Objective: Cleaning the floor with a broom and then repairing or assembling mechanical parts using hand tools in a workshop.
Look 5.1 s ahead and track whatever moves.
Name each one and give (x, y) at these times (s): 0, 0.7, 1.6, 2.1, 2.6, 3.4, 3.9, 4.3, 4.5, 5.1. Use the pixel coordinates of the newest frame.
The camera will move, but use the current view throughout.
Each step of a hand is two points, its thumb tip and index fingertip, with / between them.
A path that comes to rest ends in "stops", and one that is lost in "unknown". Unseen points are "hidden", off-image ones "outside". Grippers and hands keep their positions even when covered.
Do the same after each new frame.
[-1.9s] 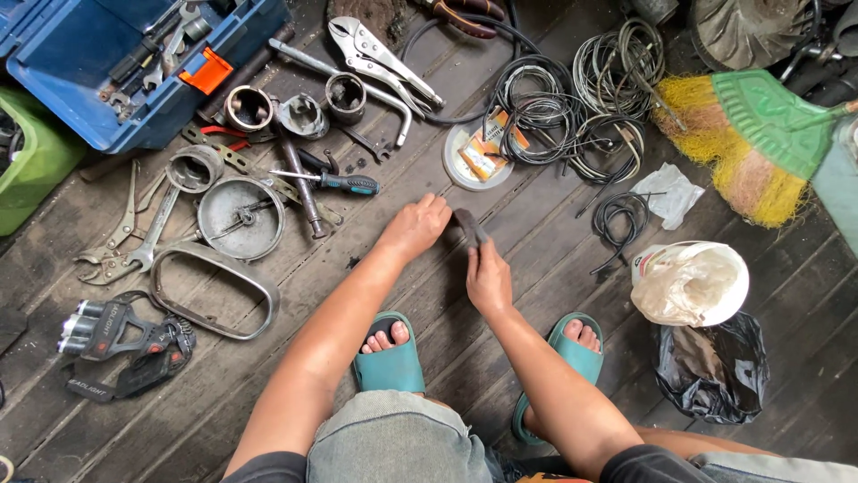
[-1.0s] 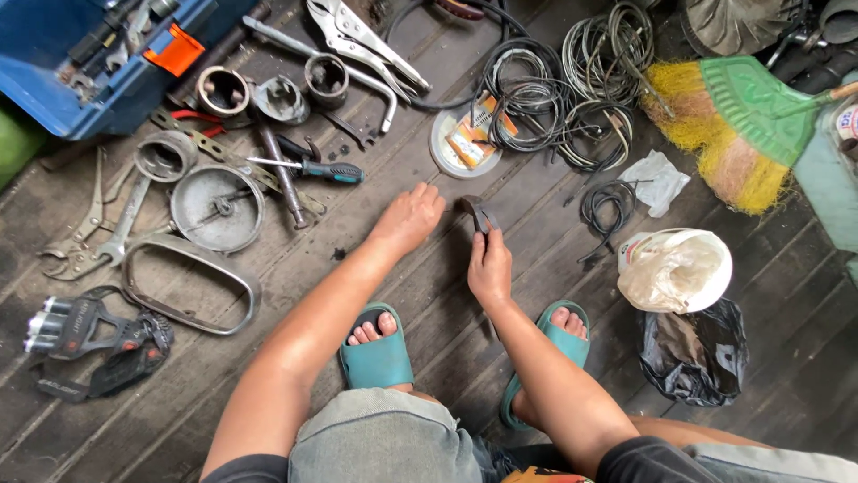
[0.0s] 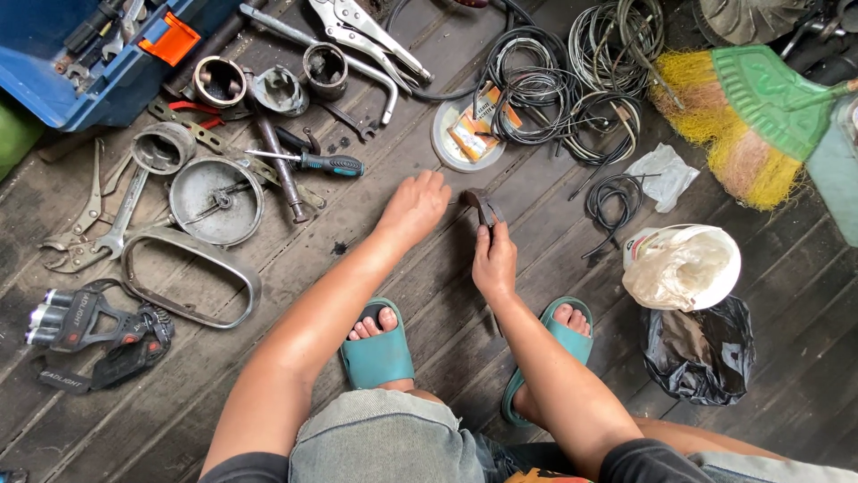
dark steel claw hammer: (485, 216) (476, 221) (487, 218) (483, 213) (480, 219) (477, 223) (473, 222) (460, 219) stops
left hand: (435, 200)/(435, 197) (438, 200)/(438, 201) (432, 200)/(436, 195) (431, 201)/(432, 196) (434, 209)/(434, 200) (433, 215)/(429, 204) (421, 207)/(423, 204) (422, 207)/(425, 206) stops
right hand: (483, 227)/(489, 209) (474, 230)/(480, 215) (483, 228)/(490, 213) (480, 224)/(485, 208) (476, 230)/(483, 215) (474, 234)/(479, 225) (470, 234)/(474, 220) (456, 230)/(461, 213) stops

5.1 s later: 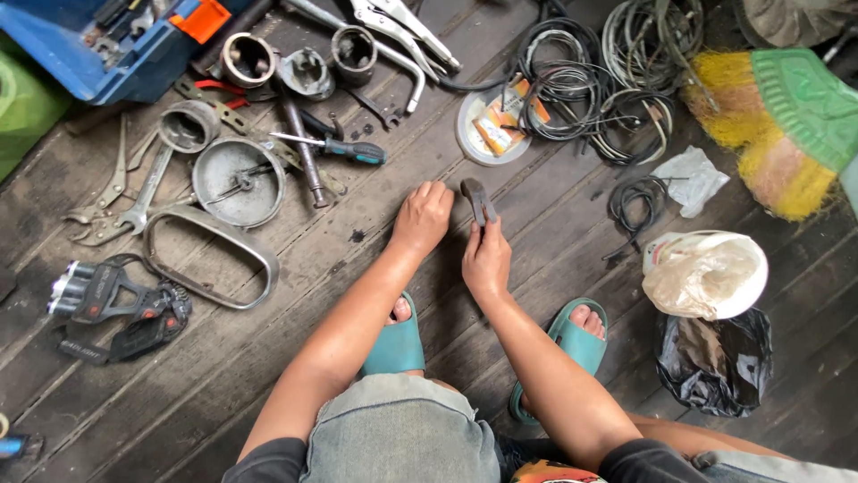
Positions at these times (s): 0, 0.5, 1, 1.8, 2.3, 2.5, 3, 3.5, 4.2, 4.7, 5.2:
dark steel claw hammer: (479, 212) (480, 212) (498, 216) (474, 215) (491, 214) (482, 212) (480, 212) (484, 214) (479, 207) (476, 211) (481, 215)
left hand: (444, 202)/(445, 204) (443, 203)/(445, 203) (439, 197)/(443, 197) (442, 196)/(446, 194) (443, 193)/(446, 193) (445, 191)/(446, 193) stops
right hand: (474, 222)/(481, 212) (473, 225)/(482, 213) (492, 225)/(501, 209) (472, 224)/(481, 207) (485, 224)/(495, 207) (477, 225)/(486, 209) (476, 228)/(485, 214) (481, 227)/(490, 213) (474, 222)/(483, 213) (473, 217)/(483, 207) (475, 227)/(486, 213)

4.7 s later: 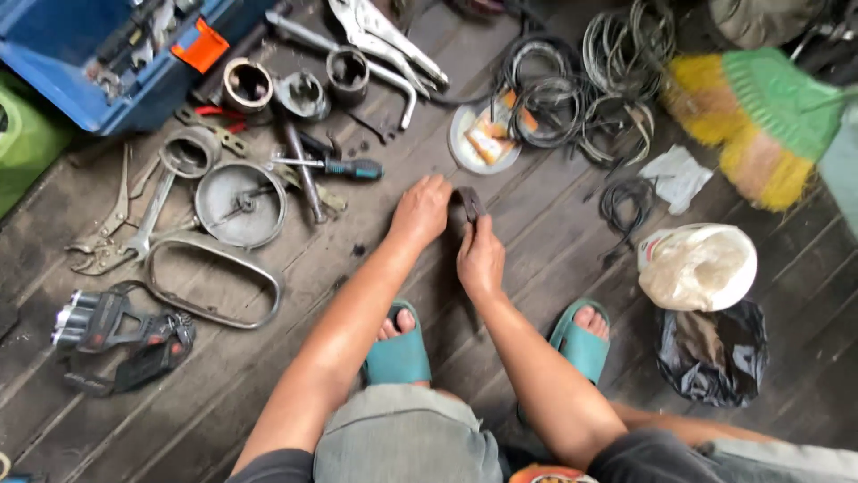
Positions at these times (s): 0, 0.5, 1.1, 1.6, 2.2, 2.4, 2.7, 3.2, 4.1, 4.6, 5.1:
dark steel claw hammer: (473, 213) (478, 217) (478, 213) (472, 213) (519, 175) (483, 122) outside outside outside outside outside
left hand: (441, 192)/(444, 190) (443, 192)/(444, 192) (446, 194)/(446, 192) (442, 189)/(444, 188) (424, 141)/(424, 138) (383, 77)/(381, 66) outside outside unknown
right hand: (471, 220)/(480, 210) (473, 229)/(483, 215) (472, 226)/(481, 211) (474, 222)/(482, 214) (512, 173)/(513, 168) (467, 111)/(465, 103) outside outside outside outside outside

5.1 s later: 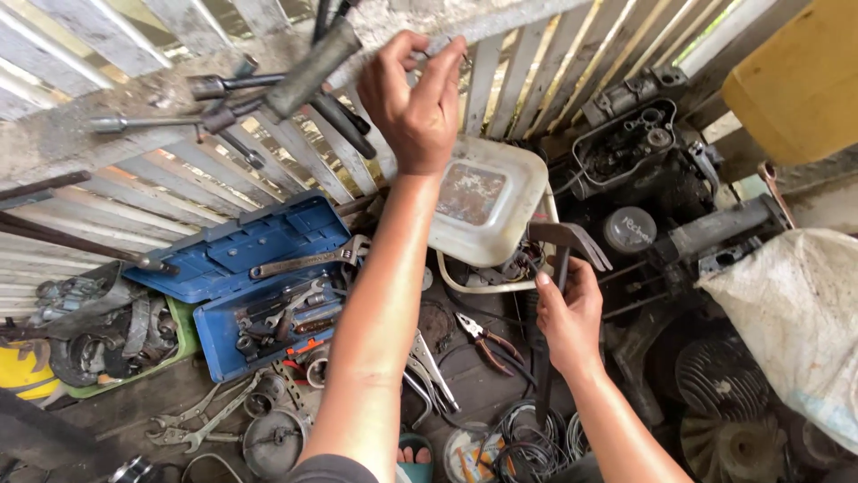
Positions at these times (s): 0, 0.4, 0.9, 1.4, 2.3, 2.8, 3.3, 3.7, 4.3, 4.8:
dark steel claw hammer: (559, 270) (546, 189) (501, 105) (509, 107) (532, 116) (507, 99) (569, 131) (538, 124) (534, 145) (367, 277)
small metal nail: (463, 55) (459, 50) (446, 34) (451, 38) (444, 39) (442, 45) (445, 41) (443, 39) hidden hidden
left hand: (460, 55)/(460, 39) (457, 53)/(457, 38) (455, 45)/(451, 27) (452, 39)/(448, 23) (447, 43)/(445, 28) (444, 47)/(444, 32) (444, 39)/(441, 24) (442, 44)/(441, 23) (454, 107)/(432, 65) (339, 247)/(325, 228)
right hand: (541, 274)/(550, 265) (527, 200)/(527, 175) (493, 124)/(504, 95) (493, 125)/(502, 98) (507, 125)/(518, 106) (501, 112)/(514, 96) (515, 127)/(529, 108) (498, 123)/(513, 106) (506, 158)/(525, 135) (399, 249)/(400, 233)

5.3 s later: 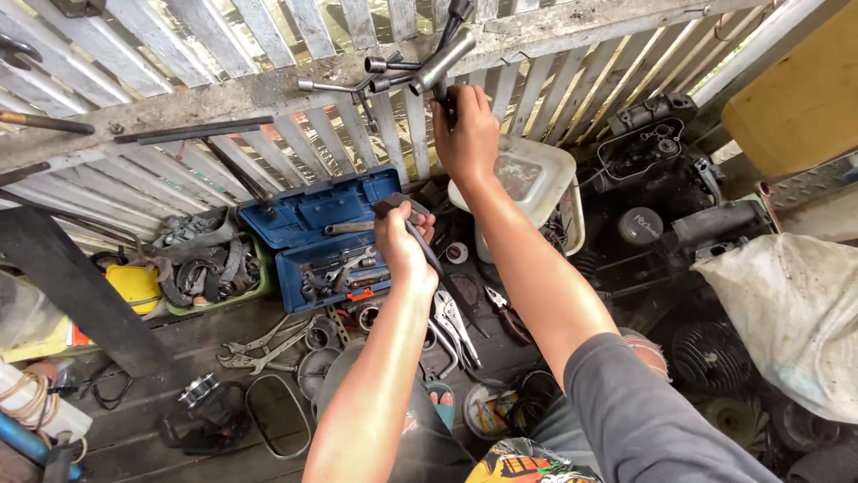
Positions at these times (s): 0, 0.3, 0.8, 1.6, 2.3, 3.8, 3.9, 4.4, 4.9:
dark steel claw hammer: (413, 233) (420, 239) (443, 242) (417, 247) (411, 249) (350, 309) (325, 329) (203, 358) (204, 362)
T-shaped spark plug socket wrench with black handle: (442, 68) (535, 56) (524, 48) (514, 59) (514, 59) (514, 59) (514, 59) hidden hidden
Y-shaped socket wrench with teal hub: (425, 67) (425, 67) (425, 67) (436, 72) (435, 73) (372, 194) (339, 211) (206, 236) (136, 185)
left hand: (402, 205)/(403, 207) (407, 209)/(411, 214) (431, 212)/(434, 217) (399, 217)/(403, 217) (393, 220)/(396, 219) (314, 282)/(304, 280) (288, 302)/(278, 300) (153, 351)/(164, 341) (174, 341)/(176, 337)
right hand: (438, 103)/(452, 95) (510, 88)/(523, 88) (508, 80)/(524, 76) (435, 99)/(442, 88) (434, 93)/(443, 91) (372, 213)/(382, 210) (343, 228)/(353, 224) (218, 248)/(226, 240) (132, 183)/(132, 175)

